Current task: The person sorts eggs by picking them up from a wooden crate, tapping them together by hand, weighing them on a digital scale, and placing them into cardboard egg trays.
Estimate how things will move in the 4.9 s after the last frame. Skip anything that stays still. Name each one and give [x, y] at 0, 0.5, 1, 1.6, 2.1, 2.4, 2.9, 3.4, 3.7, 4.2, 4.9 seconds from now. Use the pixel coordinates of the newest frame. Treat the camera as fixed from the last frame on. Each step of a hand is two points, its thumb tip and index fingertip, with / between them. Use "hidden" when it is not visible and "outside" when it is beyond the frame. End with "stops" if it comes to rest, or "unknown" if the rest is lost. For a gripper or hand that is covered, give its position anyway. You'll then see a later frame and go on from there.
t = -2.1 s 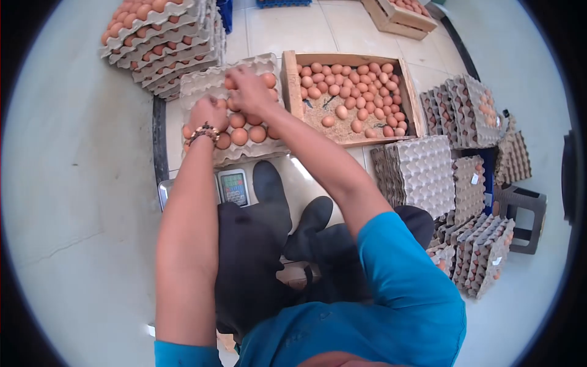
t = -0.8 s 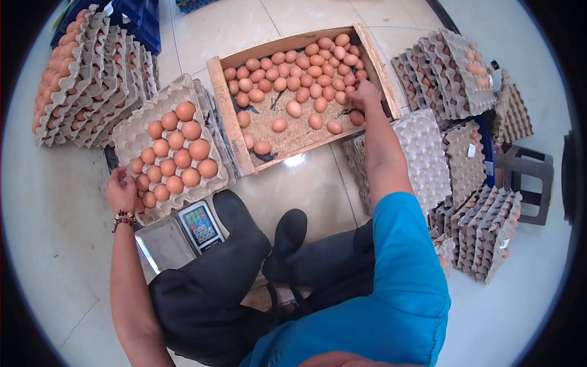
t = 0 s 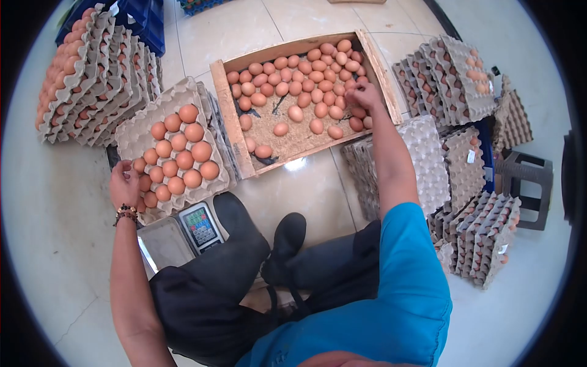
brown egg: hidden hidden [345, 85] [271, 126] [187, 129] [199, 128] [268, 170] [148, 123] [123, 148] hidden hidden
brown egg: hidden hidden hidden hidden hidden [343, 104] [312, 169] [163, 114] [131, 139] [145, 140] [145, 140]
dark brown egg: [356, 124] [356, 124] [356, 124] [356, 124] [355, 124] [351, 137] [333, 195] [310, 191] [322, 180] [336, 168] [313, 164]
left hand: [133, 170]/[129, 163] [134, 168]/[132, 162] [134, 153]/[130, 146] [284, 142]/[279, 104] [175, 115]/[191, 118] [188, 113]/[206, 118] [309, 200]/[314, 147] [170, 122]/[168, 113] [136, 143]/[120, 140] [119, 133]/[124, 137] [133, 142]/[121, 135]
right hand: [350, 93]/[351, 90] [360, 111]/[367, 104] [347, 80]/[352, 87] [294, 95]/[299, 112] [357, 127]/[357, 117] [345, 106]/[340, 100] [333, 153]/[316, 159] [304, 157]/[295, 170] [317, 147]/[313, 161] [338, 134]/[327, 148] [349, 134]/[302, 143]

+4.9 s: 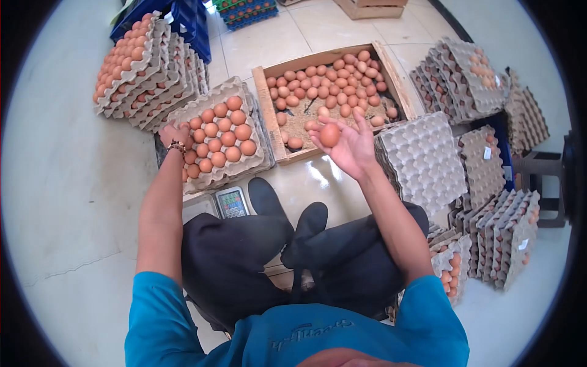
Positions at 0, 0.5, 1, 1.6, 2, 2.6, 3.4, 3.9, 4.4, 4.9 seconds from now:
dark brown egg: [329, 135] [310, 143] [213, 127] [168, 133] [174, 135] stops
brown egg: hidden hidden hidden hidden hidden hidden hidden [286, 77] [270, 101] [245, 140]
brown egg: hidden hidden hidden hidden hidden hidden hidden [304, 90] [298, 113] [287, 148]
left hand: [183, 125]/[174, 119] [314, 153]/[319, 130] [216, 134]/[211, 118] [173, 136]/[166, 128] [169, 160]/[165, 147] [189, 223]/[185, 213] [192, 230]/[188, 222] [166, 170]/[165, 160] [273, 129]/[281, 125] [237, 116]/[258, 124]
right hand: [355, 109]/[321, 119] [318, 134]/[312, 132] [300, 158]/[298, 161] [324, 110]/[324, 108] [277, 84]/[277, 80] [272, 83]/[273, 83] [265, 85]/[271, 84] [292, 79]/[289, 73] [272, 148]/[274, 137] [299, 133]/[279, 139]

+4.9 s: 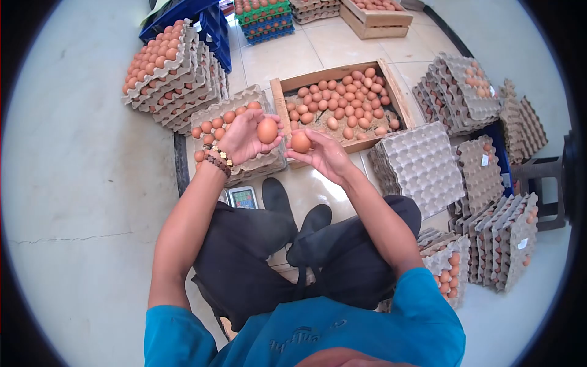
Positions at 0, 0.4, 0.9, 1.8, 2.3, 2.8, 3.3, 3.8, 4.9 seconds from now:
brown egg: [267, 130] [282, 145] [180, 147] [197, 143] stops
brown egg: [301, 141] [299, 147] [188, 142] [187, 127] [186, 119] [193, 121] stops
left hand: [262, 111]/[278, 119] [304, 158]/[303, 144] [195, 143]/[187, 138] [184, 132]/[185, 139] [189, 114]/[186, 115] [197, 117]/[189, 117] [192, 136]/[183, 125] [195, 219]/[188, 213] [197, 228]/[189, 221]
right hand: [312, 126]/[295, 132] [303, 130]/[291, 146] [325, 124]/[314, 134] [338, 119]/[326, 127] [340, 120]/[327, 128] [338, 125]/[332, 129] [303, 148]/[303, 142] [306, 115]/[307, 112] [313, 110]/[316, 103]

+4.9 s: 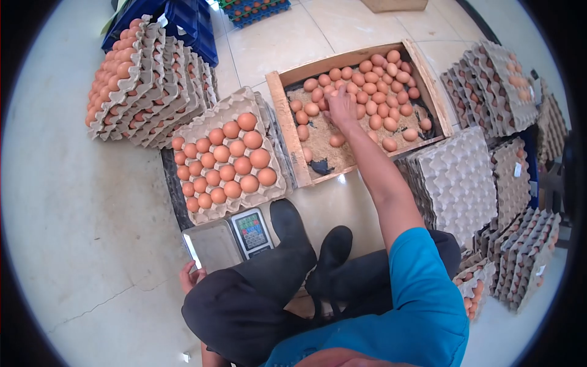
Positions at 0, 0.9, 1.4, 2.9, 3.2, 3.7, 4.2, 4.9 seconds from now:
brown egg: hidden [340, 218] [331, 306] [219, 293] [213, 306] [217, 292] [205, 277] [179, 141]
light brown egg: hidden hidden [372, 223] [391, 189] [394, 178] [393, 184] [387, 188] [372, 171]
brown egg: hidden [368, 244] [390, 276] [391, 214] [395, 202] [393, 206] [387, 209] [374, 202]
left hand: [201, 271]/[192, 264] [341, 238]/[360, 186] [301, 254]/[340, 217] [225, 277]/[206, 273] [161, 292]/[140, 293] [228, 279]/[209, 273] [217, 267]/[203, 261] [188, 139]/[187, 125]
right hand: [326, 111]/[330, 101] [350, 195]/[329, 176] [396, 213]/[370, 203] [402, 183]/[389, 178] [403, 174]/[391, 171] [401, 179]/[391, 175] [397, 182]/[389, 174] [390, 167]/[373, 151]

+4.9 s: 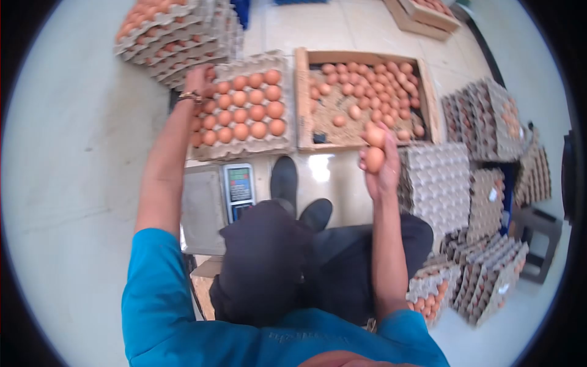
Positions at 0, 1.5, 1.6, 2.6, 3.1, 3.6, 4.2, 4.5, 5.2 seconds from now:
light brown egg: [375, 137] [207, 69] [213, 69] hidden hidden hidden [224, 73] stops
brown egg: [373, 159] [350, 153] [349, 150] [438, 308] [435, 292] [437, 321] hidden hidden hidden
right hand: [391, 135]/[378, 123] [357, 145]/[347, 139] [357, 143]/[347, 138] [437, 308]/[446, 305] [435, 299]/[440, 299] [439, 282]/[448, 272] [404, 124]/[404, 117] [400, 88]/[410, 76] [395, 81]/[408, 64]

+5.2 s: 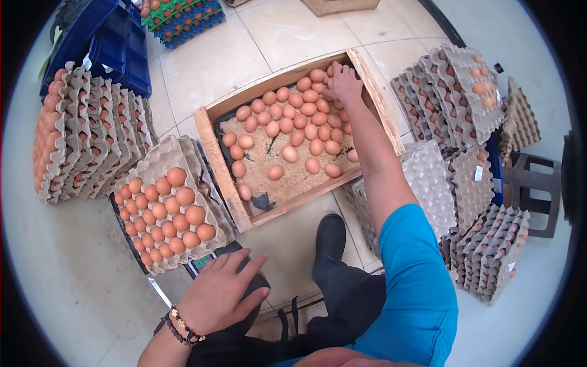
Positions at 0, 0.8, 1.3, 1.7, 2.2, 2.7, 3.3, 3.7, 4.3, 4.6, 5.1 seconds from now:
light brown egg: hidden hidden hidden hidden hidden [284, 121] [244, 348] outside [132, 362] outside [141, 360]
light brown egg: hidden hidden hidden hidden hidden [320, 141] outside [342, 357] outside outside [133, 364]
pale cream egg: [333, 89] [331, 94] [328, 94] [326, 94] [324, 94] [303, 118] outside outside outside outside [232, 343]
dark brown egg: hidden hidden hidden hidden hidden hidden outside [314, 357] [276, 359] outside [246, 338]
left hand: [265, 293]/[262, 260] [262, 292]/[257, 257] [272, 288]/[268, 253] [277, 289]/[273, 253] [275, 286]/[270, 252] [269, 286]/[264, 251] outside/[273, 322] outside outside/[150, 349] outside/[127, 344] outside/[130, 337]
right hand: [327, 93]/[336, 65] [332, 101]/[333, 73] [334, 104]/[329, 76] [327, 102]/[329, 80] [318, 98]/[325, 87] [304, 115]/[290, 117] outside/[298, 365] outside/[311, 356] [400, 358]/outside outside [253, 352]/[207, 328]

